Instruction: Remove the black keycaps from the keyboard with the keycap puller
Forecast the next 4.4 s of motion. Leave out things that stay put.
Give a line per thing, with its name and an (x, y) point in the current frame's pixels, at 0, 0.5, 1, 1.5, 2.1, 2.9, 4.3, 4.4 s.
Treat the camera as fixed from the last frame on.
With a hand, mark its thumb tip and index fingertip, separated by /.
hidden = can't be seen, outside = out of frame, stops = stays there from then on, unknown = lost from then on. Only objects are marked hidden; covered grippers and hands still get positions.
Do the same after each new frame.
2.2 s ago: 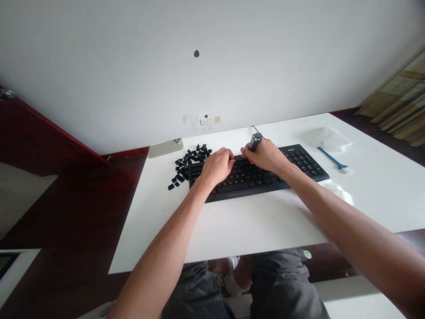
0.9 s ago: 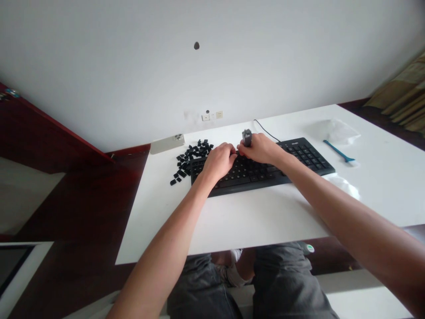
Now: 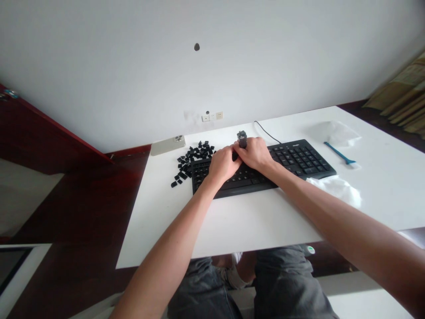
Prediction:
dark-handled keycap puller: (242, 140) (235, 146) (237, 145) (246, 137) (244, 138) (239, 140) (235, 146) (231, 151)
left hand: (239, 155)/(238, 152) (237, 158)/(238, 158) (239, 158)/(238, 157) (242, 154)/(239, 155) (209, 145)/(209, 150) (230, 159)/(232, 160) (229, 159)/(230, 161) (228, 160)/(226, 163)
right hand: (236, 144)/(240, 153) (235, 148)/(237, 152) (237, 149)/(239, 153) (242, 134)/(244, 145) (239, 141)/(243, 149) (239, 148)/(243, 154) (239, 153)/(241, 159) (239, 154)/(242, 157)

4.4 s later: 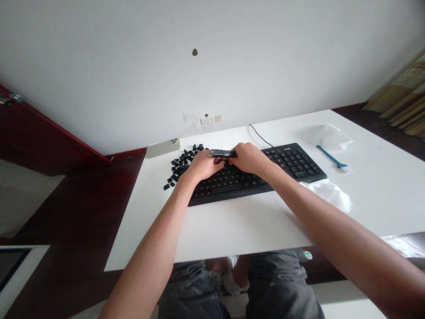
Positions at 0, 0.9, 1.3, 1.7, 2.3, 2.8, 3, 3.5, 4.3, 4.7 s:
dark-handled keycap puller: (224, 154) (226, 148) (228, 145) (243, 131) (231, 145) (232, 147) (233, 145) (230, 149) (227, 153) (224, 151)
left hand: (220, 163)/(218, 166) (230, 162)/(230, 157) (229, 159)/(230, 162) (230, 159)/(232, 159) (226, 164)/(227, 161) (224, 162)/(224, 163) (224, 162)/(224, 163) (224, 162)/(223, 164) (221, 162)/(220, 166) (224, 163)/(223, 162)
right hand: (231, 158)/(234, 160) (224, 153)/(229, 158) (225, 152)/(230, 158) (231, 142)/(232, 153) (230, 150)/(237, 155) (229, 154)/(236, 162) (231, 154)/(235, 163) (229, 157)/(235, 165) (229, 158)/(231, 163) (225, 157)/(228, 160)

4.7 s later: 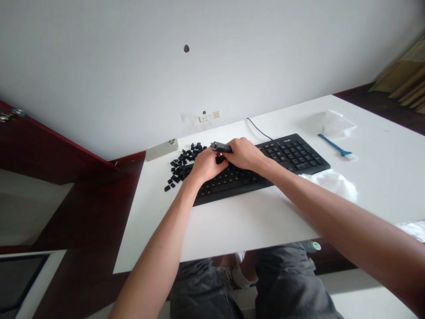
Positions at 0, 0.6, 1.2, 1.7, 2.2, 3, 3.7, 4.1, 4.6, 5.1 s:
dark-handled keycap puller: (222, 148) (222, 148) (220, 153) (232, 136) (231, 142) (232, 141) (236, 138) (246, 135) stops
black keycap: hidden hidden hidden hidden hidden (211, 150) (191, 148) hidden hidden hidden
left hand: (223, 160)/(222, 159) (230, 157)/(230, 156) (229, 157)/(229, 160) (226, 159)/(226, 157) (224, 158)/(225, 158) (215, 151)/(218, 151) (194, 144)/(200, 144) (221, 147)/(222, 143) (222, 147)/(222, 147) (220, 148)/(220, 148)
right hand: (224, 153)/(226, 156) (226, 152)/(227, 157) (228, 153)/(227, 157) (233, 142)/(235, 149) (232, 145)/(235, 150) (232, 145)/(235, 150) (227, 135)/(232, 145) (223, 131)/(230, 150) (218, 140)/(222, 148) (220, 143)/(223, 143)

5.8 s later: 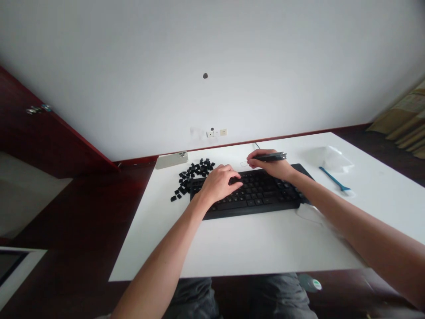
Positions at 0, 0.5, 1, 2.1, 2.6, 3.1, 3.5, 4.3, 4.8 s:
dark-handled keycap puller: (267, 158) (264, 167) (251, 153) (247, 167) (259, 161) (264, 164) (265, 174) (269, 190) (271, 205)
left hand: (241, 183)/(240, 180) (240, 182)/(240, 176) (241, 185)/(238, 176) (241, 182)/(238, 177) (242, 181)/(242, 175) (240, 183)/(239, 181) (240, 182)/(240, 180) (232, 179)/(239, 180) (239, 182)/(242, 182)
right hand: (248, 162)/(248, 162) (248, 169)/(245, 169) (245, 169)/(244, 170) (234, 173)/(243, 176) (240, 165)/(249, 172) (246, 173)/(248, 176) (252, 181)/(251, 183) (258, 182)/(251, 188) (254, 189)/(247, 194)

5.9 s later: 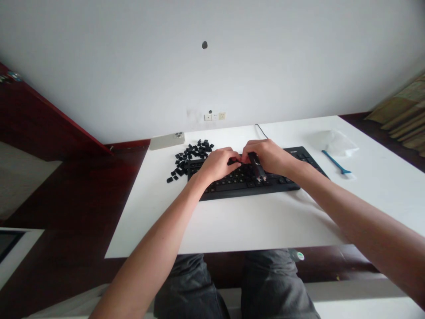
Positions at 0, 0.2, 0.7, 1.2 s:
dark-handled keycap puller: (257, 167) (257, 167) (254, 150) (254, 148)
left hand: (239, 164)/(241, 163) (239, 163)/(241, 163) (245, 161)/(244, 154) (244, 161)/(244, 161)
right hand: (258, 159)/(246, 164) (253, 157)/(246, 159) (246, 153)/(243, 151) (245, 151)/(241, 151)

